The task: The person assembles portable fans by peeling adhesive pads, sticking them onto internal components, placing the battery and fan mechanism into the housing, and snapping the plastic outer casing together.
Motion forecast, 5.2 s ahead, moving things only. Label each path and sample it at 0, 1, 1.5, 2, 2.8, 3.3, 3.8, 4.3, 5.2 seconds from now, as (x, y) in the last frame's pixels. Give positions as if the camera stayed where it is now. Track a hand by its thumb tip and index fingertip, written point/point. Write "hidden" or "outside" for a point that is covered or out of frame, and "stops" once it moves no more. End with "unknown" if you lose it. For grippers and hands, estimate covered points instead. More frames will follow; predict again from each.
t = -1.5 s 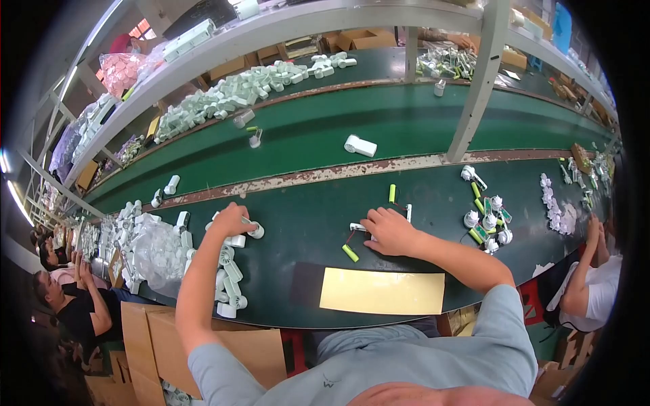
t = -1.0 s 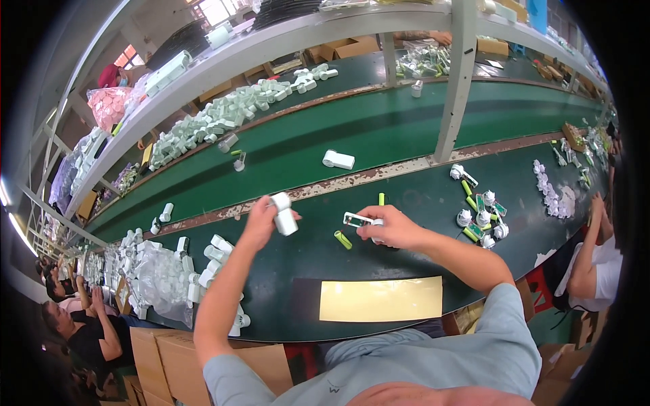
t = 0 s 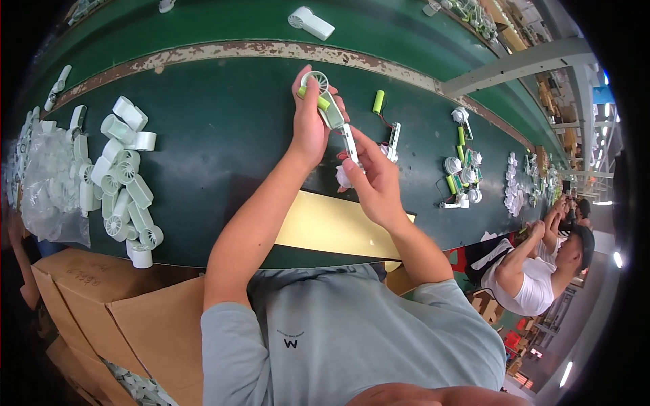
mint green fan housing: (323, 99) (329, 92) (330, 103) (292, 54) (300, 66) (308, 72) (362, 123) (353, 135) (362, 121)
fan mechanism with wired green battery: (348, 152) (349, 167) (347, 159) (298, 123) (295, 123) (292, 128) (310, 165) (306, 167) (310, 162)
black adhesive pad: hidden hidden hidden hidden hidden (308, 234) (328, 227) (348, 136) (347, 123)
left hand: (306, 79)/(313, 67) (330, 83)/(321, 60) (330, 99)/(317, 79) (298, 56)/(295, 47) (303, 67)/(303, 58) (309, 77)/(312, 59) (353, 130)/(359, 123) (337, 141)/(359, 126) (349, 123)/(364, 119)
right hand: (343, 164)/(349, 127) (351, 173)/(351, 152) (351, 166)/(350, 147) (322, 204)/(323, 182) (267, 197)/(275, 186) (322, 232)/(321, 227) (333, 238)/(331, 218) (360, 141)/(362, 136) (364, 176)/(366, 159)

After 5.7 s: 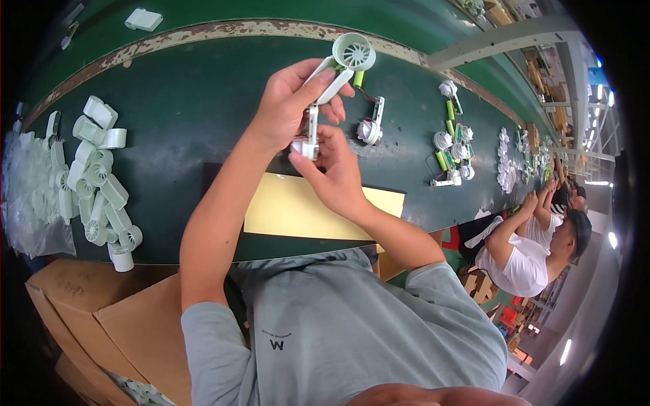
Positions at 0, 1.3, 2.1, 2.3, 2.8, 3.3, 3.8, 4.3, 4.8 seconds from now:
mint green fan housing: (340, 67) (346, 112) (350, 112) (351, 114) (353, 103) (359, 107) (356, 112) (375, 125) (371, 124)
fan mechanism with wired green battery: (310, 136) (352, 90) (354, 92) (354, 97) (362, 92) (361, 118) (355, 127) (387, 136) (382, 115)
left hand: (329, 73)/(348, 74) (334, 108)/(344, 109) (345, 108)/(352, 105) (348, 111)/(355, 105) (348, 102)/(358, 95) (368, 129)/(363, 91) (364, 136)/(350, 113) (358, 149)/(359, 120) (340, 109)/(340, 134)
right hand: (290, 163)/(307, 132) (372, 107)/(363, 83) (377, 109)/(367, 88) (378, 112)/(367, 91) (378, 108)/(366, 91) (389, 74)/(370, 89) (392, 77)/(368, 98) (411, 102)/(376, 109) (396, 112)/(374, 98)

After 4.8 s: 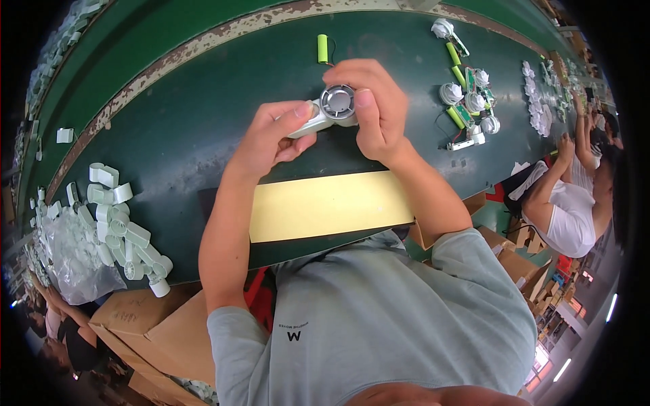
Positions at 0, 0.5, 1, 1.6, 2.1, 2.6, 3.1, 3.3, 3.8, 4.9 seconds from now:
mint green fan housing: (321, 121) (323, 133) (342, 133) (319, 142) (328, 126) (295, 108) outside stops
fan mechanism with wired green battery: (331, 105) (331, 110) (349, 106) (323, 119) (353, 132) (332, 108) outside outside outside hidden
mint green fan housing: (104, 175) (104, 175) (104, 175) (104, 175) (104, 175) (104, 175) (104, 175) (104, 175) (105, 176) (280, 80)
fan mechanism with wired green battery: (323, 49) (323, 49) (323, 49) (323, 49) (323, 49) (323, 49) (323, 49) (323, 49) (367, 106) (274, 158)
left hand: (304, 101)/(321, 122) (318, 105)/(347, 138) (347, 142)/(341, 112) (326, 131)/(344, 114) (344, 142)/(331, 108) (323, 107)/(309, 87) (244, 55)/(241, 49) (208, 57)/(196, 53) (111, 155)/(87, 161) (246, 64)/(287, 59)
right hand: (363, 86)/(334, 76) (366, 102)/(344, 96) (368, 95)/(348, 103) (353, 126)/(339, 108) (367, 88)/(342, 95) (340, 77)/(325, 70) (315, 30)/(314, 24) (331, 63)/(347, 23) (353, 117)/(357, 94) (334, 147)/(323, 127)

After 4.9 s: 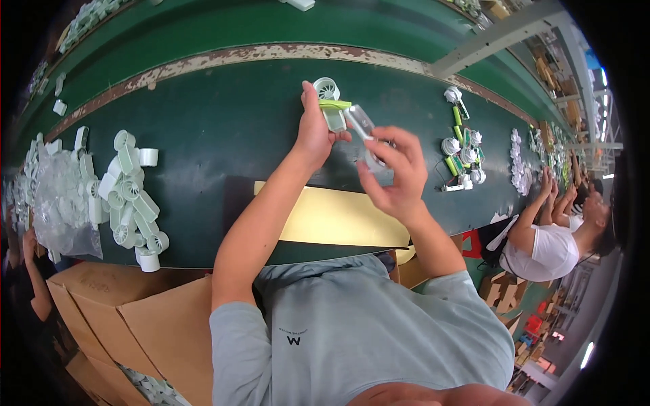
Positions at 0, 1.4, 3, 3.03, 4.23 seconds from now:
mint green fan housing: (329, 104) (333, 97) (347, 122) (349, 123) (328, 131)
fan mechanism with wired green battery: (365, 134) (340, 162) (310, 155) stops
black adhesive pad: hidden hidden (333, 215) (337, 211) (328, 127)
left hand: (302, 82)/(330, 91) (337, 108)/(318, 72) (335, 128)/(346, 116) (334, 129)/(348, 117) (323, 132)/(345, 124)
right hand: (362, 164)/(364, 143) (352, 193)/(346, 179) (344, 222)/(338, 209) (349, 216)/(344, 203) (341, 131)/(338, 128)

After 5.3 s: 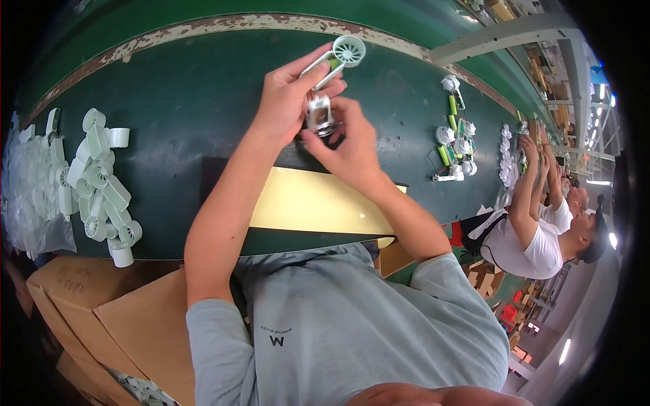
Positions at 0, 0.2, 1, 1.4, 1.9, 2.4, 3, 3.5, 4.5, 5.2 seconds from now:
mint green fan housing: (336, 62) (339, 71) (345, 99) (346, 92) (344, 92) (345, 91) (335, 88) (361, 102) (371, 130) (365, 123)
fan mechanism with wired green battery: (321, 116) (352, 92) (353, 77) (351, 73) (350, 75) (348, 78) (341, 77) (363, 114) (384, 143) (380, 134)
left hand: (327, 66)/(331, 50) (325, 68)/(336, 61) (319, 77)/(341, 74) (320, 75)/(337, 71) (314, 70)/(339, 68) (347, 83)/(344, 70) (346, 82)/(341, 74) (362, 112)/(359, 95) (368, 146)/(371, 113) (365, 139)/(361, 119)
right hand: (310, 136)/(328, 105) (363, 107)/(367, 82) (372, 87)/(368, 69) (371, 88)/(369, 70) (370, 89)/(366, 71) (368, 90)/(365, 73) (366, 92)/(357, 73) (389, 68)/(373, 86) (431, 125)/(382, 111) (404, 100)/(378, 96)

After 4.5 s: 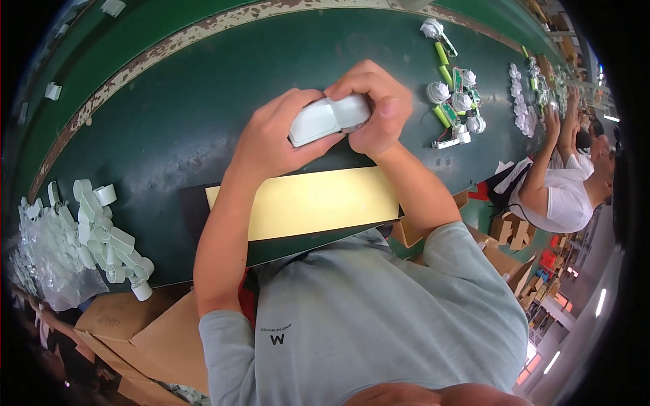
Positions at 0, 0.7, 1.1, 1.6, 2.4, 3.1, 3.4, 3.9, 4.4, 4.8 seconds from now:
mint green fan housing: (328, 119) (267, 109) (272, 145) (296, 117) (291, 132) (291, 140) (294, 102) (280, 130) (209, 125) outside
fan mechanism with wired green battery: (347, 130) (230, 115) (253, 120) (290, 86) (277, 103) (285, 142) (292, 123) (291, 167) (220, 145) outside
left hand: (335, 134)/(325, 97) (329, 128)/(318, 106) (295, 89)/(329, 136) (334, 134)/(321, 105) (329, 131)/(319, 97) (296, 101)/(314, 81) (306, 104)/(306, 66) (310, 110)/(297, 74) (289, 84)/(279, 66) (236, 61)/(232, 52)
right hand: (393, 99)/(338, 91) (357, 72)/(327, 75) (345, 84)/(322, 91) (352, 81)/(331, 94) (354, 78)/(329, 87) (340, 64)/(313, 63) (331, 65)/(309, 73) (339, 81)/(316, 54) (317, 63)/(303, 45) (298, 28)/(289, 38)

